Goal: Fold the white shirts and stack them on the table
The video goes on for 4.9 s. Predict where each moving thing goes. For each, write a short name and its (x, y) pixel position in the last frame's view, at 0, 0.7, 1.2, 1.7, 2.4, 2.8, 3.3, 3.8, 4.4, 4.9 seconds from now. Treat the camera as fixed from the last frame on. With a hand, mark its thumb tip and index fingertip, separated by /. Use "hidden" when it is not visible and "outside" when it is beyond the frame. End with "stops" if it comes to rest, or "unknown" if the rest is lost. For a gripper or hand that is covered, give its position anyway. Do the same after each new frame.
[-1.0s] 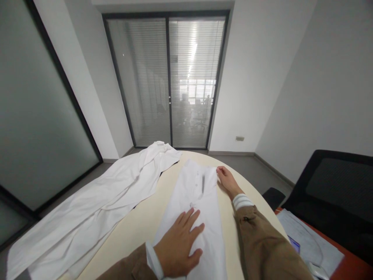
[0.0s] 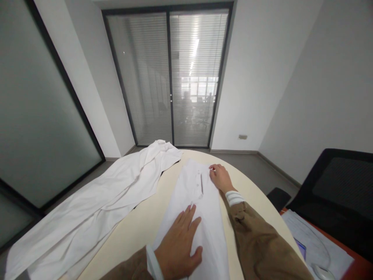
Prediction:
white button-up shirt: (195, 212) (197, 215) (197, 228) (194, 233) (189, 231) (189, 232) (189, 231) (189, 232) (189, 231) (189, 226)
left hand: (195, 251)/(201, 221) (195, 241)/(199, 216) (193, 214)/(195, 197) (188, 242)/(199, 238) (189, 265)/(196, 268) outside outside unknown
right hand: (211, 170)/(210, 170) (200, 180)/(204, 173) (196, 195)/(200, 186) (195, 201)/(196, 188) (192, 209)/(199, 195) (181, 223)/(183, 200) (184, 213)/(193, 194) (180, 223)/(186, 196) (178, 236)/(186, 199) (192, 206)/(187, 193)

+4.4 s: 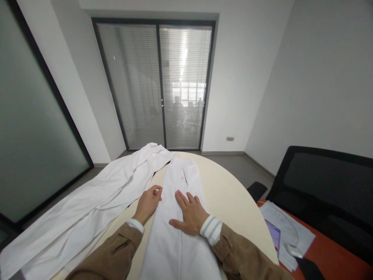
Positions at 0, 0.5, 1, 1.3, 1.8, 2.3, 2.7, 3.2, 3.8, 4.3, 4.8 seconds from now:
white button-up shirt: (178, 218) (179, 215) (179, 210) (180, 210) (181, 209) (181, 208) (182, 213) (185, 228) (186, 227) (185, 214) (185, 214)
left hand: (162, 189)/(163, 189) (164, 183)/(163, 182) (166, 182)/(164, 184) (166, 179)/(166, 180) (167, 178)/(166, 179) (167, 172)/(166, 172) (166, 172)/(166, 172) (160, 202)/(164, 205) (169, 209)/(174, 201) (171, 194)/(172, 189) (162, 208)/(164, 212)
right hand: (169, 221)/(176, 192) (181, 197)/(176, 187) (179, 197)/(180, 179) (181, 189)/(183, 176) (195, 176)/(196, 178) (188, 167)/(191, 169) (194, 176)/(191, 174) (214, 211)/(206, 214) (200, 197)/(195, 195) (196, 187)/(196, 182) (204, 185)/(207, 201)

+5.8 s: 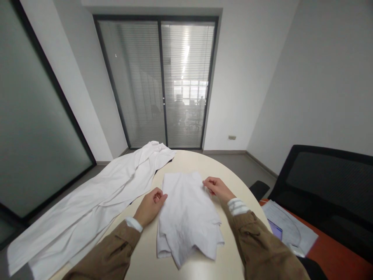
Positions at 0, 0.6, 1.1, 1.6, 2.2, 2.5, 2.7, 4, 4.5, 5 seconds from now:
white button-up shirt: (187, 213) (187, 213) (186, 217) (187, 221) (187, 222) (187, 207) (186, 207) (185, 203) (187, 211) (186, 224)
left hand: (167, 195)/(163, 201) (166, 203)/(160, 210) (168, 214)/(164, 214) (168, 228)/(169, 217) (167, 231)/(166, 229) (164, 203)/(161, 198) (165, 211)/(162, 199) (165, 208)/(167, 204) (166, 216)/(167, 210) (162, 211)/(165, 209)
right hand: (203, 182)/(205, 188) (199, 191)/(202, 192) (203, 206)/(196, 198) (205, 209)/(196, 201) (205, 210)/(198, 204) (201, 193)/(203, 186) (204, 203)/(203, 193) (204, 207)/(203, 203) (203, 203)/(208, 194) (204, 203)/(208, 196)

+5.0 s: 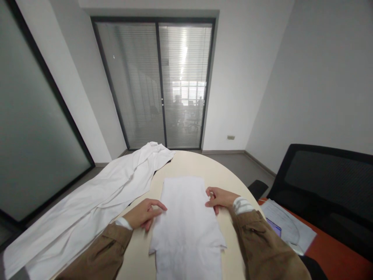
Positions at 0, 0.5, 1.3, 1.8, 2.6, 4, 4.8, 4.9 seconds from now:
white button-up shirt: (186, 224) (187, 223) (183, 229) (183, 231) (182, 230) (179, 226) (183, 213) (183, 212)
left hand: (162, 212)/(165, 210) (163, 190)/(164, 179) (162, 192)/(163, 181) (161, 189)/(165, 186) (155, 188)/(159, 187) (163, 193)/(159, 184) (165, 195)/(160, 182) (166, 194)/(160, 181)
right hand: (204, 203)/(208, 195) (205, 184)/(200, 178) (201, 185)/(195, 184) (199, 188)/(193, 185) (201, 182)/(198, 182) (195, 192)/(193, 188) (198, 186)/(196, 184) (199, 185)/(197, 182)

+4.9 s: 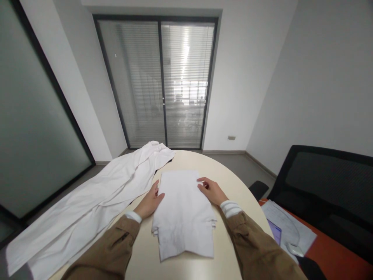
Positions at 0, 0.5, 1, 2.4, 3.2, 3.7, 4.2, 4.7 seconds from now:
white button-up shirt: (183, 212) (184, 213) (183, 205) (183, 196) (183, 195) (182, 189) stops
left hand: (166, 194)/(160, 181) (165, 211)/(164, 197) (163, 201)/(160, 184) (164, 212)/(167, 193) (168, 205)/(166, 192) (167, 195)/(163, 189) stops
right hand: (199, 186)/(197, 182) (199, 197)/(195, 189) (198, 195)/(196, 183) (201, 201)/(197, 190) (202, 203)/(199, 194) (202, 192)/(202, 185) (204, 189)/(203, 183) (204, 188)/(204, 182)

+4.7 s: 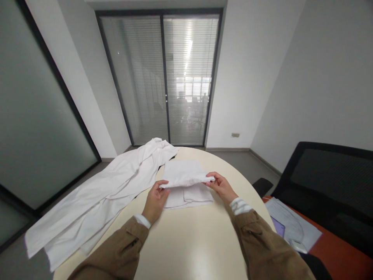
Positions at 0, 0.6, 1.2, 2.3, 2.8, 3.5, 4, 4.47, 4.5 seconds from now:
white button-up shirt: (186, 183) (185, 183) (185, 183) (184, 189) (183, 199) (183, 213) (184, 214) stops
left hand: (170, 190)/(167, 183) (173, 198)/(172, 198) (172, 199)/(172, 200) (173, 201)/(177, 204) (179, 213)/(184, 195) (177, 192)/(180, 180) (163, 184)/(164, 176) (163, 184)/(163, 173) (163, 184)/(163, 174)
right hand: (207, 184)/(207, 178) (207, 198)/(209, 194) (206, 200)/(209, 200) (183, 205)/(179, 191) (186, 201)/(184, 200) (180, 204)/(182, 185) (199, 178)/(194, 173) (203, 182)/(197, 177) (203, 182)/(197, 178)

